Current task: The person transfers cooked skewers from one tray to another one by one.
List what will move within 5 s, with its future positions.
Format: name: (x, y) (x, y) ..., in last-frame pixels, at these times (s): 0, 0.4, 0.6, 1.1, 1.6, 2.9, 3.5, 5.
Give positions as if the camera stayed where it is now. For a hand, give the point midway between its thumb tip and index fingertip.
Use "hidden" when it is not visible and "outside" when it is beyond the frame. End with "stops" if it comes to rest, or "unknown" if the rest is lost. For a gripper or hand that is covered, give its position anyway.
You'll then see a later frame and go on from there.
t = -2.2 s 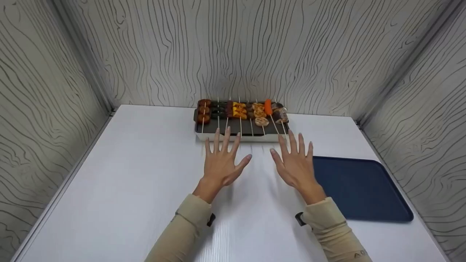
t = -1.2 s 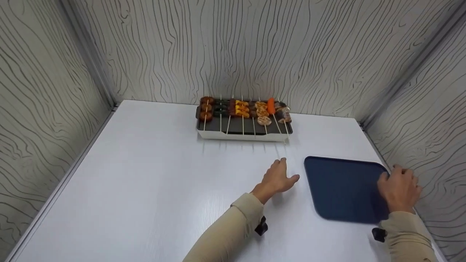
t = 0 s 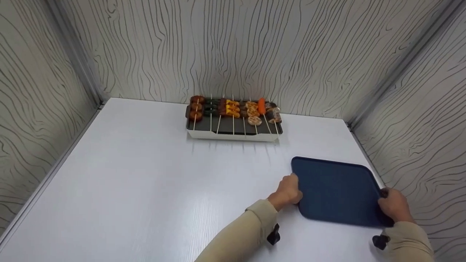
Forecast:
dark blue tray: (338, 191) (338, 186) (332, 182) (309, 176) (294, 174) (249, 176) (239, 176) (237, 176)
left hand: (303, 193) (300, 187) (293, 185) (270, 178) (253, 175) (208, 182) (198, 180) (200, 169)
right hand: (388, 200) (389, 196) (384, 191) (358, 184) (342, 181) (298, 179) (287, 181) (284, 183)

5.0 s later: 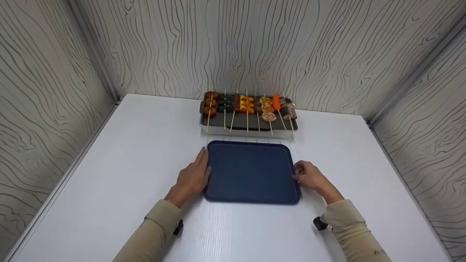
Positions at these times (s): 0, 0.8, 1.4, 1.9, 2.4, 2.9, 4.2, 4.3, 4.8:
silvery fish chunk skewer: (288, 110) (288, 110) (288, 110) (288, 110) (288, 110) (288, 110) (292, 109) (293, 109) (300, 111)
right hand: (299, 181) (299, 180) (298, 181) (299, 178) (305, 142) (298, 133) (302, 134) (303, 135) (309, 138)

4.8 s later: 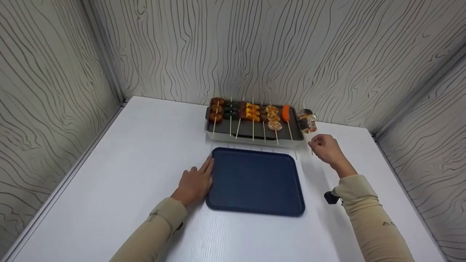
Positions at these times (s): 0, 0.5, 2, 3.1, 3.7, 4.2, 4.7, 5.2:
silvery fish chunk skewer: (307, 122) (316, 129) (306, 169) (296, 176) stops
right hand: (315, 150) (323, 159) (317, 203) (305, 212) (310, 204) (321, 189) (326, 161) (316, 149)

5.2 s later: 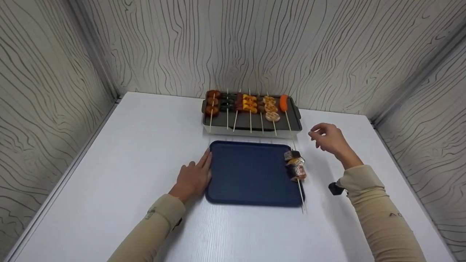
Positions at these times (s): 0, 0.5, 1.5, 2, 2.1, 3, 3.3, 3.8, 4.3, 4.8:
orange sausage skewer: (283, 103) (283, 103) (286, 104) (293, 101) (295, 101) (301, 104) (303, 109) (299, 126) (291, 145) (285, 154)
right hand: (315, 139) (300, 143) (297, 146) (305, 148) (307, 149) (313, 159) (315, 167) (314, 185) (310, 204) (304, 211)

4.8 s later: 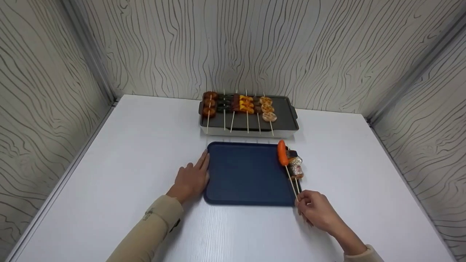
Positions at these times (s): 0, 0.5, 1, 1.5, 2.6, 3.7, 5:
right hand: (303, 210) (298, 212) (294, 210) (293, 208) (308, 190) (307, 134) (278, 134)

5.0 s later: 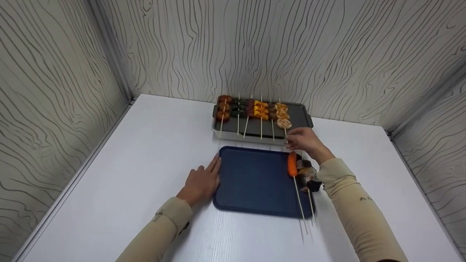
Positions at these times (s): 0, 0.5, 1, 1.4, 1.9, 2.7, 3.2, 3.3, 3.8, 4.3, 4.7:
lotus root slice skewer: (282, 116) (286, 116) (297, 114) (305, 116) (313, 119) (320, 132) (312, 149) (308, 153) (291, 168) (284, 173) (283, 173)
right hand: (292, 142) (295, 143) (303, 145) (310, 151) (317, 155) (324, 174) (318, 191) (314, 197) (300, 210) (292, 211) (292, 211)

